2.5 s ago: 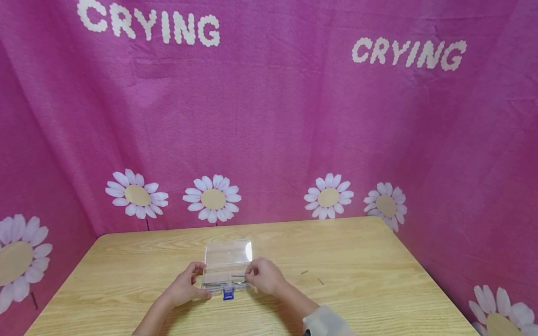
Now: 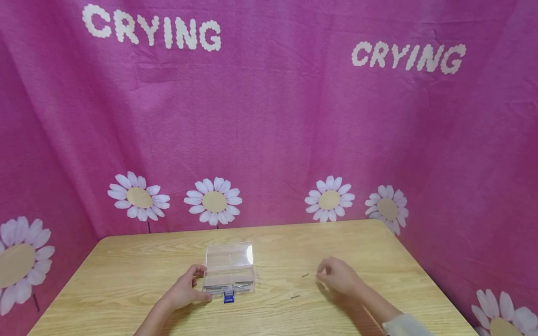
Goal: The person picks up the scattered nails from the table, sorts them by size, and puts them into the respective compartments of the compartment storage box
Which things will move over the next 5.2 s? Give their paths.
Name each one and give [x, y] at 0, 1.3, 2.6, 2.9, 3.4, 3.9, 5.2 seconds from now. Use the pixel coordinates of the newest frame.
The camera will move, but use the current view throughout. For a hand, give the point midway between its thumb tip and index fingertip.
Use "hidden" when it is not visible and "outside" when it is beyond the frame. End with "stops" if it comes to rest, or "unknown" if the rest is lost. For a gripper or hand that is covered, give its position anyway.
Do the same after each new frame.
small metal nail: [321, 285] [321, 286] [287, 275] [279, 274] [263, 272] [249, 270] hidden
right hand: [318, 270] [322, 282] [291, 271] [284, 269] [270, 268] [257, 267] [270, 263]

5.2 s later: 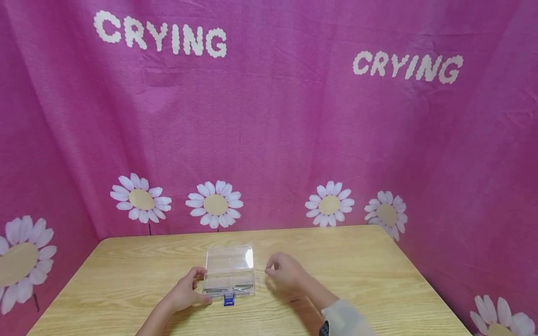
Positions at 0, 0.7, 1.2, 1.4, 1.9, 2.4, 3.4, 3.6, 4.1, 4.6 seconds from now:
small metal nail: [305, 279] [305, 279] [305, 279] [305, 279] [305, 280] [304, 278] [285, 274] [279, 274] [269, 271] [260, 271]
right hand: [271, 266] [295, 268] [308, 269] [311, 270] [309, 273] [310, 275] [291, 271] [286, 271] [277, 269] [267, 270]

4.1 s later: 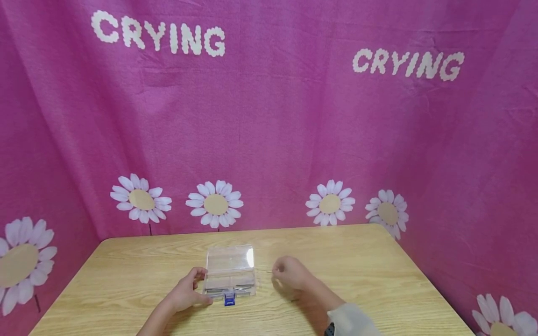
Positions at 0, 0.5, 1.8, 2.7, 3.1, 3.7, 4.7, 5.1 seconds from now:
small metal nail: [269, 271] [260, 271] [247, 272] hidden hidden hidden hidden hidden
right hand: [278, 269] [268, 269] [255, 270] [259, 267] [268, 268] [285, 275] [302, 293] [302, 295]

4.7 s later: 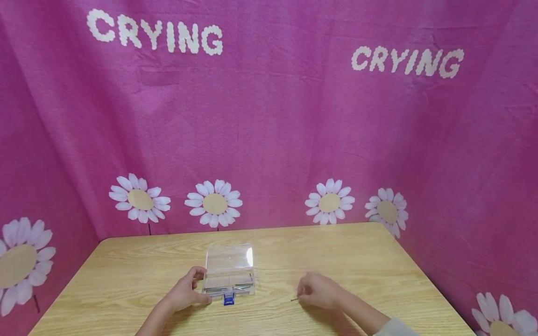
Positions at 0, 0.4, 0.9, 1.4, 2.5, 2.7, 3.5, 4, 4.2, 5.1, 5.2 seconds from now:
small metal nail: [294, 300] [295, 299] [294, 300] [293, 299] [278, 284] [275, 282] [258, 274] [250, 273] [248, 273] [243, 272] [243, 272]
right hand: [301, 292] [301, 294] [299, 294] [299, 293] [285, 279] [283, 277] [269, 270] [260, 269] [258, 269] [252, 270] [252, 269]

